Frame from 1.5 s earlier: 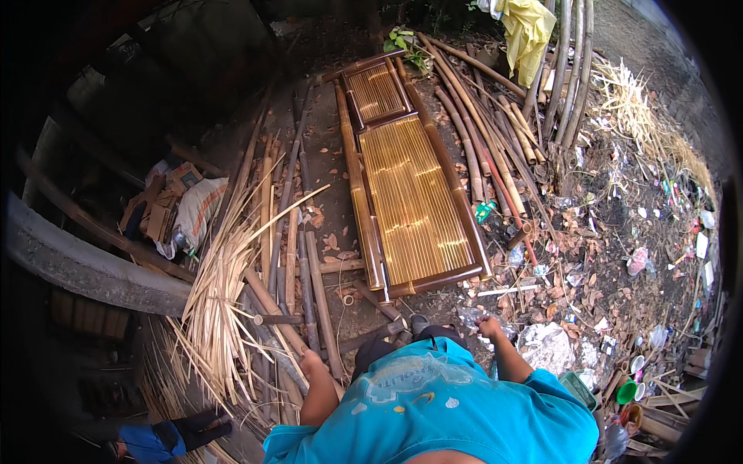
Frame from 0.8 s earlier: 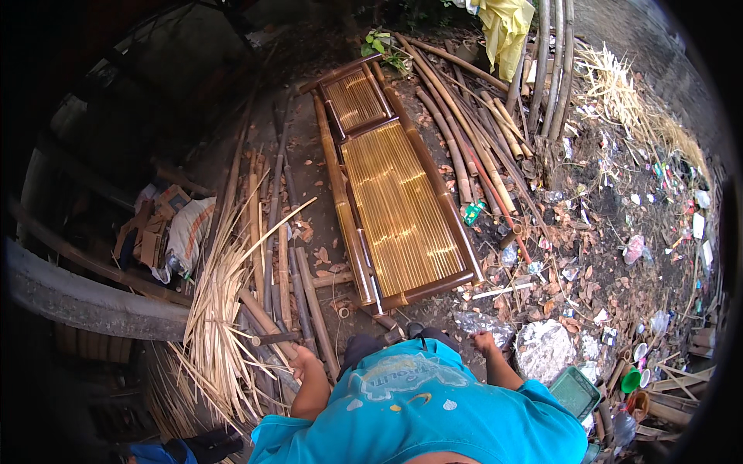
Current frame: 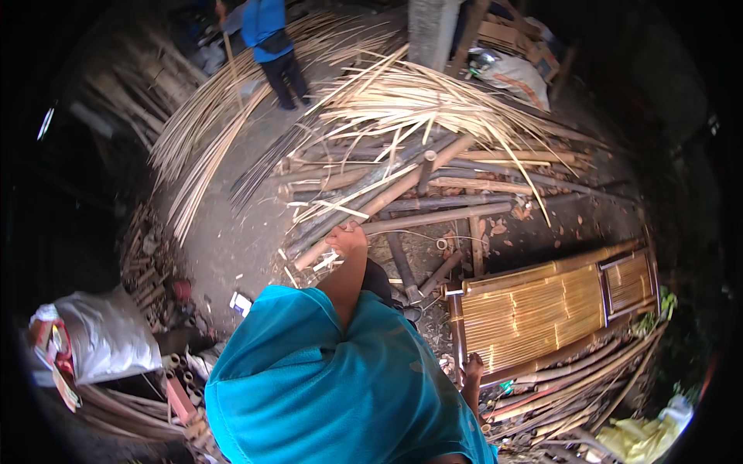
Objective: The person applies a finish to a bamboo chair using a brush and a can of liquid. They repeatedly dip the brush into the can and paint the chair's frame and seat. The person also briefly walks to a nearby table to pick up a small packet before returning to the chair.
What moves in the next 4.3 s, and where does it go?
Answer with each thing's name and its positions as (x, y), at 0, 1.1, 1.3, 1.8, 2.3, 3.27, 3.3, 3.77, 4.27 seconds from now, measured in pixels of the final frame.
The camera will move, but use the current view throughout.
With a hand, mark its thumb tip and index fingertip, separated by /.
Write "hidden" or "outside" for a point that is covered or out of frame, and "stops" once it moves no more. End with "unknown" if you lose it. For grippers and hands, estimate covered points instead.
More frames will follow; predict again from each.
left hand: (352, 226)/(343, 230) (208, 347)/(212, 345) (193, 340)/(196, 339) (171, 313)/(174, 313) (127, 267)/(129, 269) (113, 228)/(116, 231) (113, 227)/(116, 230) (98, 188)/(100, 191) (96, 195)/(97, 195)
right hand: (470, 357)/(472, 353) (286, 229)/(290, 222) (257, 227)/(262, 227) (161, 205)/(163, 205) (165, 202)/(167, 202) (119, 156)/(120, 157) (118, 157)/(119, 157) (130, 155)/(131, 155) (114, 151)/(114, 151)

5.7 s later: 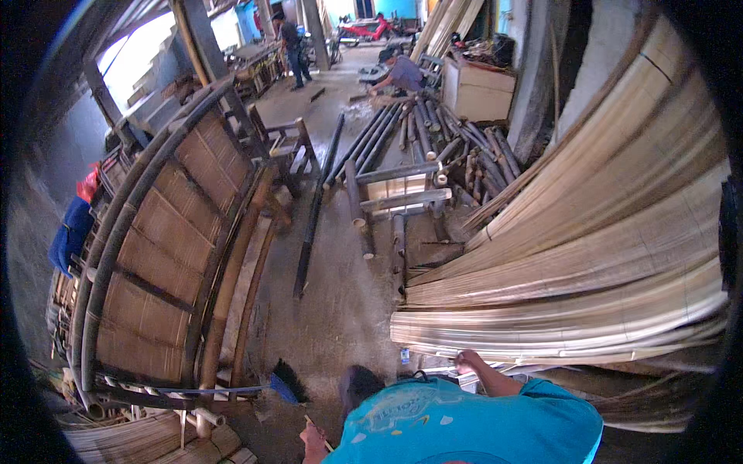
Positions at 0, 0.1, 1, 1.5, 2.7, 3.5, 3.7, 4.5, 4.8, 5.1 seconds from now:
left hand: (303, 441)/(309, 447) (295, 439)/(302, 444) (233, 250)/(235, 258) (244, 217)/(245, 227) (308, 126)/(306, 133) (329, 103)/(329, 108) (328, 97)/(328, 102) (336, 106)/(337, 108) (342, 103)/(342, 105) (345, 103)/(345, 105)
right hand: (433, 365)/(437, 363) (417, 351)/(422, 350) (348, 268)/(354, 269) (328, 187)/(334, 189) (380, 132)/(380, 135) (389, 98)/(392, 103) (383, 95)/(385, 99) (422, 65)/(423, 66) (427, 66)/(428, 68) (428, 67)/(429, 67)

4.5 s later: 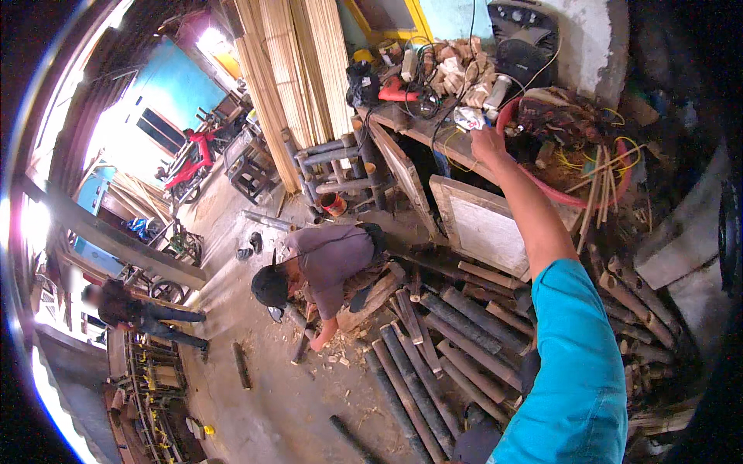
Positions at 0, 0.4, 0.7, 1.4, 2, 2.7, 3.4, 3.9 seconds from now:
small blue and white plastic packet: (468, 117) (463, 117) (464, 115) (439, 280) (381, 454) outside hidden hidden
left hand: (396, 449)/(405, 453) (395, 430)/(402, 434) (399, 424)/(405, 427) outside outside outside unknown
right hand: (475, 141)/(476, 139) (470, 126)/(472, 126) (471, 123)/(471, 122) (511, 72)/(518, 70) (378, 442)/(378, 435) outside unknown

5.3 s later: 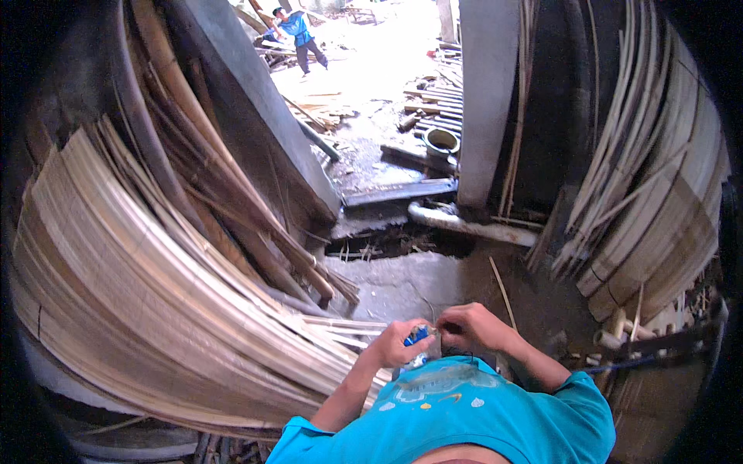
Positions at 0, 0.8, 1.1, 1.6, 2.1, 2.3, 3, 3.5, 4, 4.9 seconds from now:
small blue and white plastic packet: (418, 342) (363, 100) (336, 70) (321, 47) (329, 25) (336, 20) (356, 9) (373, 6) (388, 0) outside
left hand: (431, 341)/(431, 333) (369, 100)/(371, 96) (341, 70)/(344, 70) (325, 45)/(327, 49) (331, 26)/(333, 27) (337, 20)/(338, 22) (354, 5)/(357, 9) (370, 4)/(374, 5) outside/(390, 1) outside
right hand: (448, 335)/(443, 328) (374, 95)/(375, 98) (344, 63)/(345, 65) (324, 42)/(330, 46) (333, 21)/(337, 24) (339, 17)/(343, 20) (375, 12)/(375, 12) (378, 5)/(381, 5) (386, 0)/outside outside

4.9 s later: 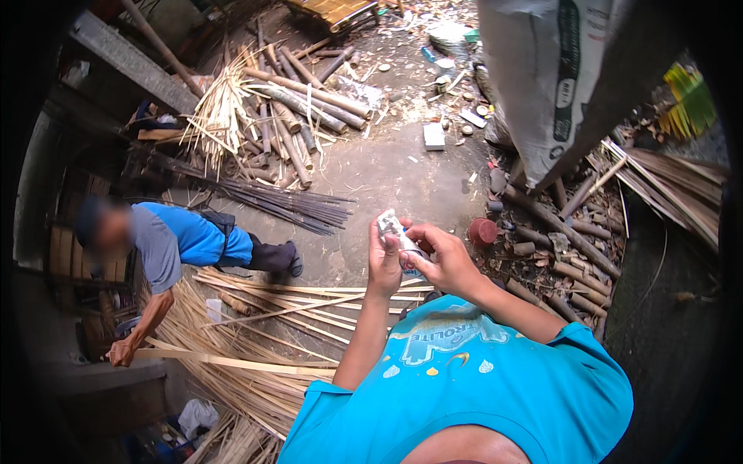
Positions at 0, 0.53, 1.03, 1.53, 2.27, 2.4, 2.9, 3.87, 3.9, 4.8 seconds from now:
small blue and white plastic packet: (397, 235) (355, 83) (328, 39) (313, 5) outside outside outside outside outside outside
left hand: (388, 233)/(391, 211) (337, 84)/(361, 85) (306, 30)/(328, 33) outside/(319, 6) outside outside outside outside outside outside
right hand: (409, 255)/(410, 233) (367, 95)/(362, 84) (329, 26)/(329, 19) (311, 7)/outside outside outside outside outside outside outside

